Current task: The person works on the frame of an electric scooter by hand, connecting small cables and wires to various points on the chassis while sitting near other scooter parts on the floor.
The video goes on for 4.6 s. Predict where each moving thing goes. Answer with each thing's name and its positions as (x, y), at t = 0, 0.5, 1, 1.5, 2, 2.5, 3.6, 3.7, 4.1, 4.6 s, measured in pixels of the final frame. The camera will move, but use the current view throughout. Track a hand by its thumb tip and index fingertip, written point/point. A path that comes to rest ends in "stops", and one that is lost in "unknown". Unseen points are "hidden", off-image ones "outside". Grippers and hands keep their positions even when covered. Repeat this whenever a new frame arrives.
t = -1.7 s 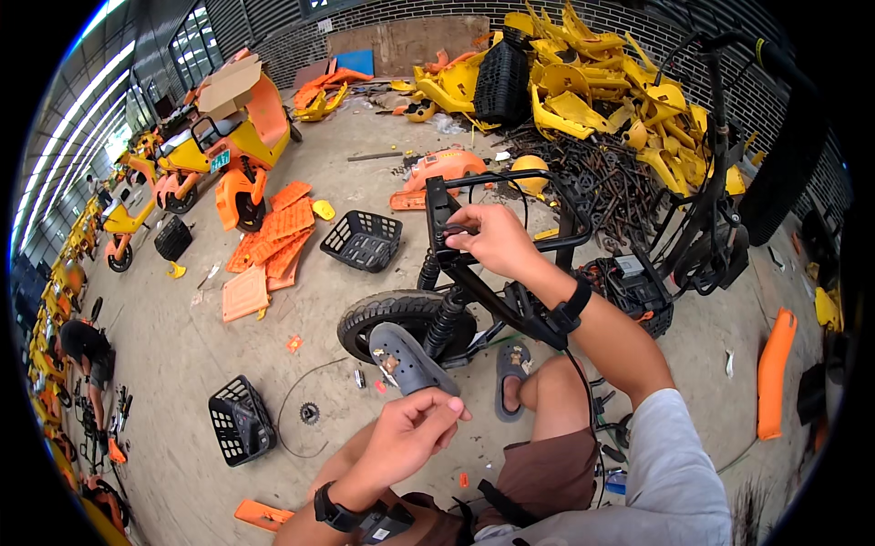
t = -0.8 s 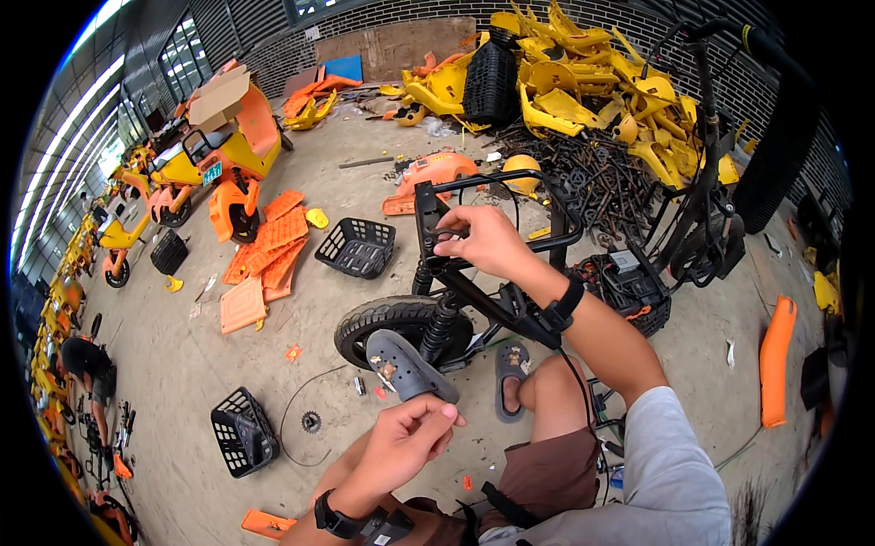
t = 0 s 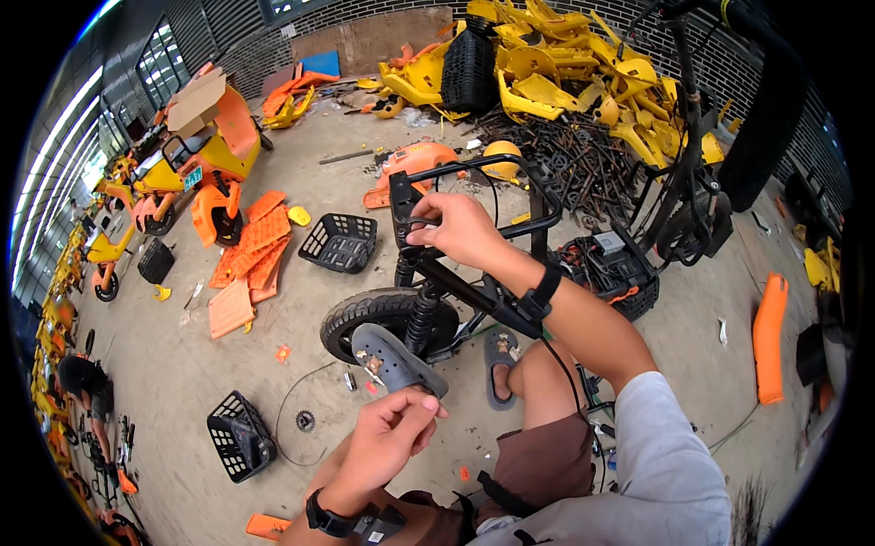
dark metal ring wrench: hidden hidden hidden hidden hidden hidden hidden hidden (470, 276) (461, 243)
left hand: (430, 400)/(445, 414) (432, 401)/(446, 417) (436, 402)/(449, 416) (434, 402)/(446, 416) (454, 401)/(465, 417) (457, 401)/(466, 416) (397, 268)/(416, 267) (410, 274)/(426, 270) (454, 247)/(478, 262) (456, 228)/(474, 234)
right hand: (412, 243)/(417, 220) (415, 241)/(419, 223) (412, 244)/(421, 227) (410, 245)/(424, 220) (433, 220)/(432, 218) (428, 227)/(432, 228) (477, 182)/(485, 198) (468, 192)/(482, 204) (475, 203)/(491, 210) (472, 205)/(489, 211)

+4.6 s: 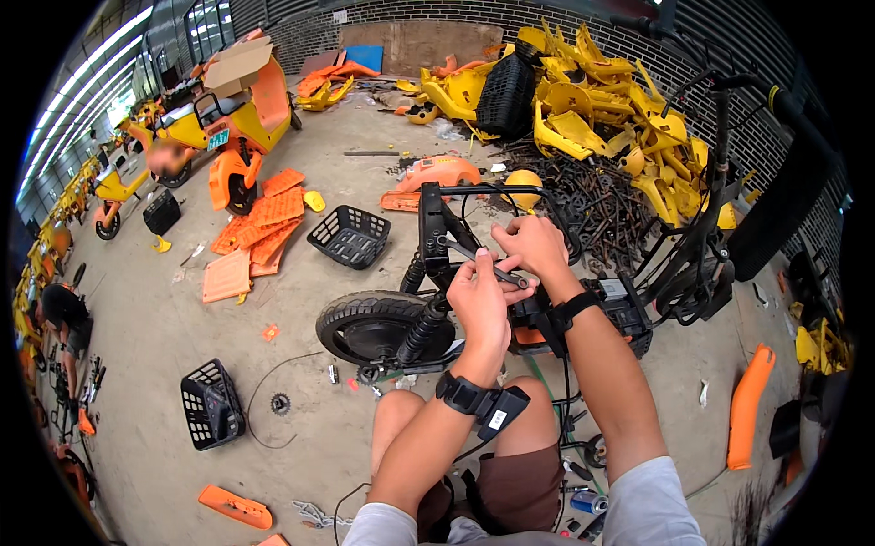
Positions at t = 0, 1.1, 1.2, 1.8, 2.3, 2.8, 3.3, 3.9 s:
dark metal ring wrench: (484, 263) (497, 267) (483, 254) (500, 242) (500, 248) (497, 244) (467, 277) (391, 280)
left hand: (482, 249)/(497, 258) (492, 242)/(502, 246) (497, 246)/(507, 254) (517, 245)/(524, 260) (488, 227)/(508, 241) (475, 229)/(494, 244) (461, 249)/(470, 279) (419, 257)/(419, 280)

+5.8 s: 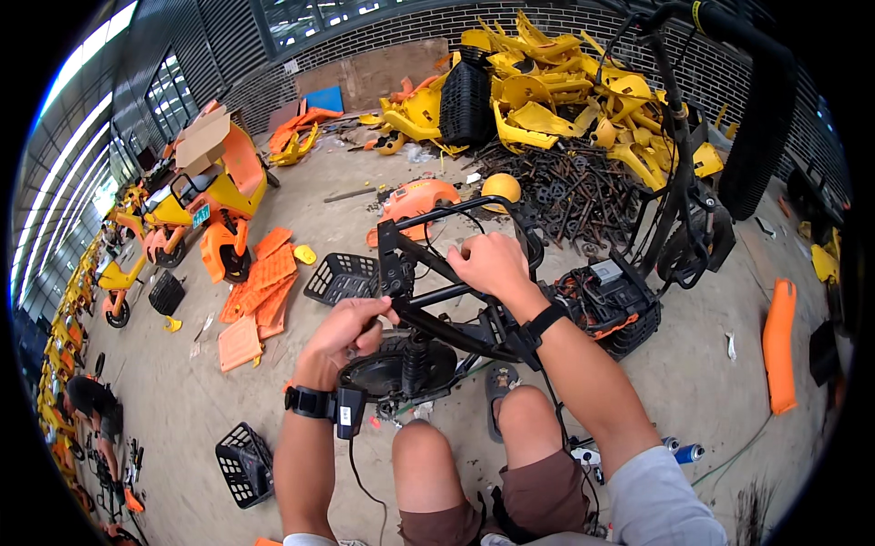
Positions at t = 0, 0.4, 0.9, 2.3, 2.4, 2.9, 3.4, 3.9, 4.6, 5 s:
dark metal ring wrench: (366, 325) (364, 325) (420, 443) (424, 300) (427, 289) (427, 272) (384, 322) (384, 324) (434, 280) (428, 273)
left hand: (386, 298)/(395, 321) (373, 291)/(394, 310) (413, 432)/(425, 430) (412, 343)/(419, 333) (417, 341)/(423, 330) (431, 341)/(419, 327) (429, 342)/(422, 330) (389, 348)/(396, 334) (431, 342)/(421, 328) (429, 340)/(417, 324)
right hand: (455, 251)/(471, 264) (454, 251)/(470, 262) (424, 467)/(417, 428) (453, 311)/(439, 295) (449, 297)/(434, 282) (443, 276)/(418, 268) (406, 321)/(398, 322) (398, 315)/(375, 329) (442, 292)/(436, 275) (436, 280)/(421, 271)

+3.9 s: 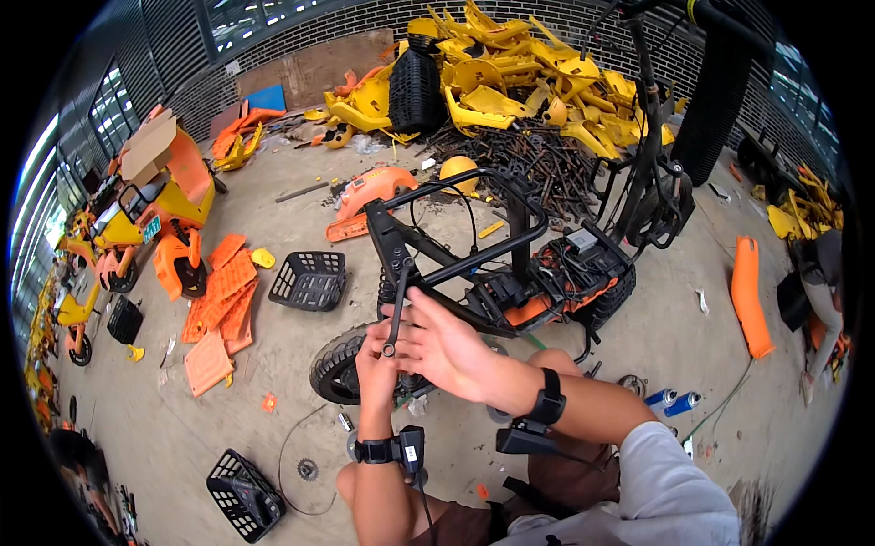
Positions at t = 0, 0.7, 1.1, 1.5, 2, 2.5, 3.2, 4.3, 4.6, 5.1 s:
dark metal ring wrench: (398, 308) (446, 253) (437, 247) (439, 268) (418, 294) (427, 250) (432, 239) (441, 248) (445, 247) (481, 324)
left hand: (392, 339)/(396, 322) (434, 325)/(419, 313) (431, 324)/(415, 309) (432, 327)/(418, 313) (434, 327)/(421, 313) (434, 326)/(417, 310) (435, 327)/(417, 312) (438, 330)/(416, 310) (435, 331)/(414, 310) (426, 333)/(424, 337)
right hand: (414, 296)/(386, 315) (459, 264)/(445, 248) (448, 253)/(429, 246) (448, 280)/(434, 263) (422, 303)/(421, 307) (414, 271)/(415, 259) (413, 267)/(406, 249) (412, 267)/(409, 256) (413, 264)/(410, 256) (468, 303)/(443, 313)

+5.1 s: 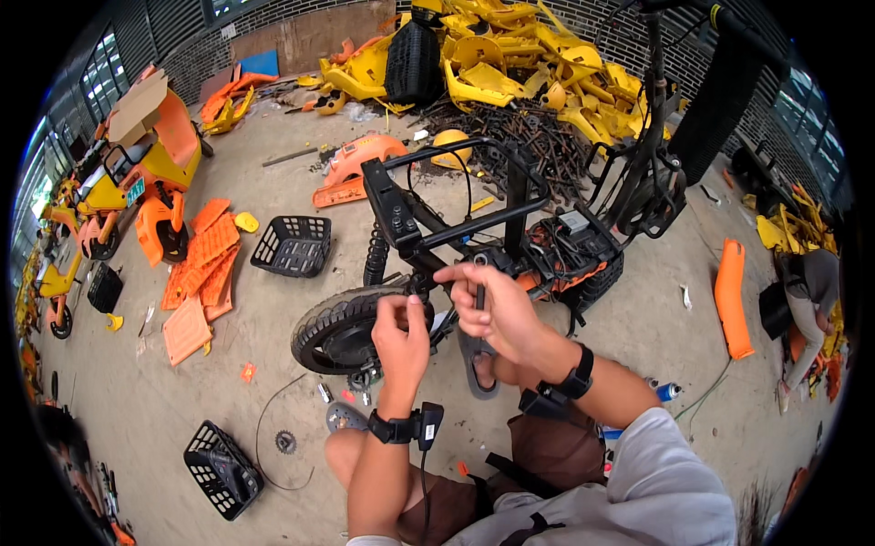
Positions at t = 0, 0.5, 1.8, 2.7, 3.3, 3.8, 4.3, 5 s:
dark metal ring wrench: (480, 292) (431, 309) hidden (399, 276) (456, 442) (404, 333) (381, 312) (373, 333)
left hand: (418, 300)/(416, 304) (436, 335)/(445, 327) (358, 232)/(332, 242) (405, 240)/(405, 265) (457, 416)/(473, 430) (382, 316)/(403, 319) (356, 293)/(374, 298) (348, 309)/(363, 313)
right hand: (468, 269)/(441, 278) (450, 304)/(437, 284) unknown

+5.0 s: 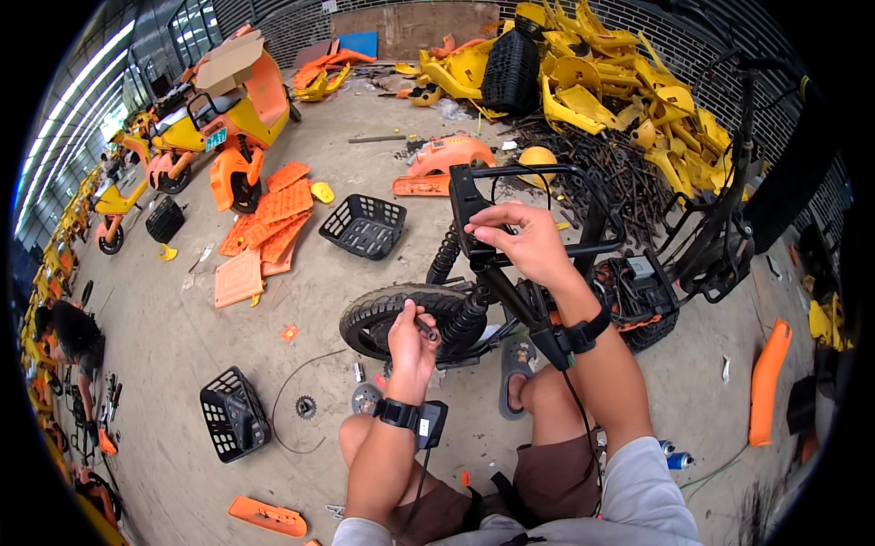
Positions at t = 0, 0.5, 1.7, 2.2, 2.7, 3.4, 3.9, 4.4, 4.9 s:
dark metal ring wrench: (424, 329) (414, 326) (412, 327) (416, 328) (414, 326) (396, 329) (409, 330) stops
right hand: (479, 235)/(472, 222) (467, 238)/(473, 227) (468, 235)/(467, 219) (470, 235)/(467, 220) (468, 237)/(466, 220) (453, 250)/(461, 226) (463, 248)/(462, 222) stops

